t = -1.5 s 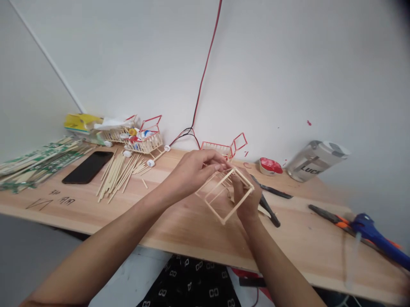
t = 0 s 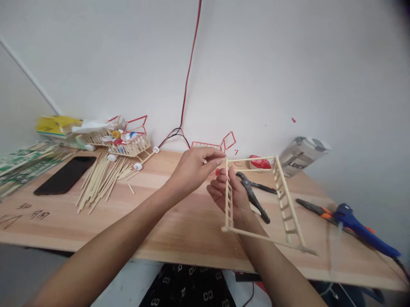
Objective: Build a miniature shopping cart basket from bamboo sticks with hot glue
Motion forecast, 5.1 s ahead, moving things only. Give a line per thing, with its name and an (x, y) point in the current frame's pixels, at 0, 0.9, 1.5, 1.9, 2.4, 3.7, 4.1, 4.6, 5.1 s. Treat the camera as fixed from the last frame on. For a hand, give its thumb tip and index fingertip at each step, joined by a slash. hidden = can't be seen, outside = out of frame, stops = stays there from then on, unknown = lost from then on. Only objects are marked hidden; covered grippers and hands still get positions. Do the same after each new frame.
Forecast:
unpainted bamboo stick basket frame: (258, 205) (216, 199) (201, 193) (204, 193) (202, 194) (199, 194) (198, 195) (197, 195) (200, 178)
left hand: (220, 161)/(228, 158) (211, 158)/(211, 166) (200, 165)/(207, 169) (201, 167)/(210, 165) (201, 168)/(205, 173) (200, 168)/(205, 171) (199, 169)/(204, 174) (201, 168)/(203, 175) (173, 160)/(173, 151)
right hand: (230, 165)/(222, 173) (219, 168)/(211, 167) (206, 169)/(203, 165) (210, 170)/(208, 168) (210, 172)/(207, 171) (206, 174)/(204, 169) (207, 177)/(202, 167) (207, 176)/(204, 169) (214, 171)/(211, 155)

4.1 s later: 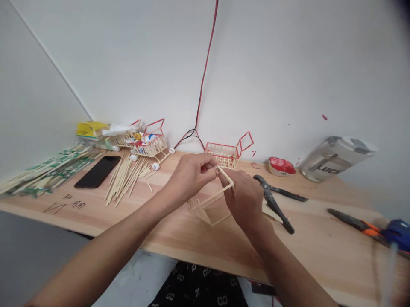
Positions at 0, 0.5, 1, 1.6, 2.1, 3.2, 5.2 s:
unpainted bamboo stick basket frame: (213, 196) (212, 196) (215, 180) (206, 168) (197, 166) (208, 186) (232, 189)
left hand: (214, 170)/(219, 175) (217, 170)/(219, 176) (189, 160)/(189, 152) (193, 175)/(191, 159) (181, 177)/(182, 162) (182, 178)/(187, 173) (196, 166)/(205, 160)
right hand: (222, 178)/(218, 169) (222, 177)/(219, 171) (230, 173)/(227, 156) (220, 177)/(226, 156) (228, 170)/(233, 150) (240, 164)/(229, 165) unknown

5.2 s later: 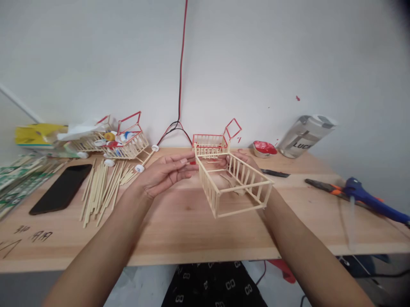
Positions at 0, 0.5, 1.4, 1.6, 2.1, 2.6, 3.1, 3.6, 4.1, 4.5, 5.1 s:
unpainted bamboo stick basket frame: (231, 181) (246, 192) (196, 207) (193, 206) (215, 195) (187, 173) (199, 182) (202, 170) (208, 195) (205, 206) (202, 177)
left hand: (188, 163)/(196, 154) (195, 168)/(204, 164) (206, 178)/(210, 174) (206, 178)/(208, 175) (207, 165)/(204, 160) (208, 164)/(206, 163) (210, 167)/(208, 172) (208, 168)/(209, 171) (206, 168)/(208, 166) (209, 168)/(211, 166) (195, 150)/(197, 141)

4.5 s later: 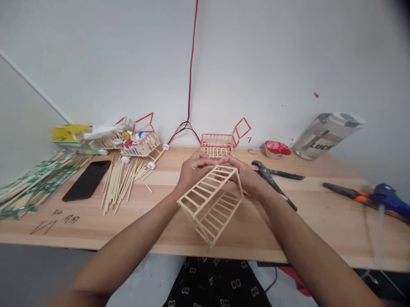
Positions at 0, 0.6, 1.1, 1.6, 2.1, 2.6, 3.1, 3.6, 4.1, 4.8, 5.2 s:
unpainted bamboo stick basket frame: (211, 203) (209, 175) (213, 174) (213, 174) (215, 175) (215, 176) stops
left hand: (216, 167)/(219, 164) (202, 148)/(205, 139) (218, 168)/(221, 152) (213, 165)/(214, 152) (213, 165)/(215, 155) (214, 167)/(217, 156) (215, 167)/(217, 156) (215, 169)/(219, 156) stops
right hand: (218, 173)/(216, 166) (223, 159)/(223, 156) (222, 157)/(217, 148) (222, 154)/(212, 147) (223, 157)/(212, 151) (224, 158)/(211, 153) (223, 157)/(213, 151) (225, 156)/(214, 152) (227, 159)/(216, 157) (225, 158)/(216, 154) (223, 158)/(215, 151)

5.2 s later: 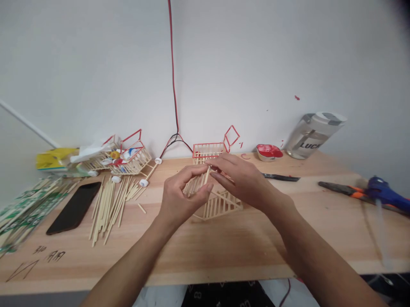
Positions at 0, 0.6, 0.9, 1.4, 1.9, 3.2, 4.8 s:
unpainted bamboo stick basket frame: (210, 194) (211, 195) (212, 195) (210, 182) (207, 166) (189, 191) (194, 201)
left hand: (209, 184)/(209, 171) (209, 187)/(211, 173) (211, 187)/(213, 174) (207, 183)/(204, 163) (199, 188)/(179, 153) (178, 211)/(181, 209) (176, 188)/(173, 175)
right hand: (213, 172)/(206, 165) (219, 172)/(207, 169) (219, 172)/(208, 172) (222, 165)/(212, 144) (238, 155)/(218, 165) (212, 204)/(207, 197) (199, 190)/(196, 173)

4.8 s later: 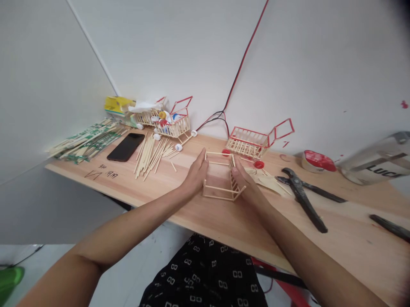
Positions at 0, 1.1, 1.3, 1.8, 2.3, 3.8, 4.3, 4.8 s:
unpainted bamboo stick basket frame: (221, 176) (225, 179) (224, 177) (235, 172) (253, 177) (269, 150) (253, 145) (238, 146)
left hand: (209, 159)/(207, 148) (205, 195)/(205, 174) (205, 187)/(207, 172) (216, 176)/(215, 162) (230, 182)/(225, 155) (215, 184)/(210, 171) (212, 194)/(216, 195) (221, 207)/(237, 212)
right hand: (232, 167)/(230, 153) (275, 165)/(253, 160) (273, 165)/(253, 161) (268, 172)/(258, 161) (287, 178)/(285, 156) (288, 207)/(300, 203) (280, 200)/(310, 195) (273, 184)/(285, 180)

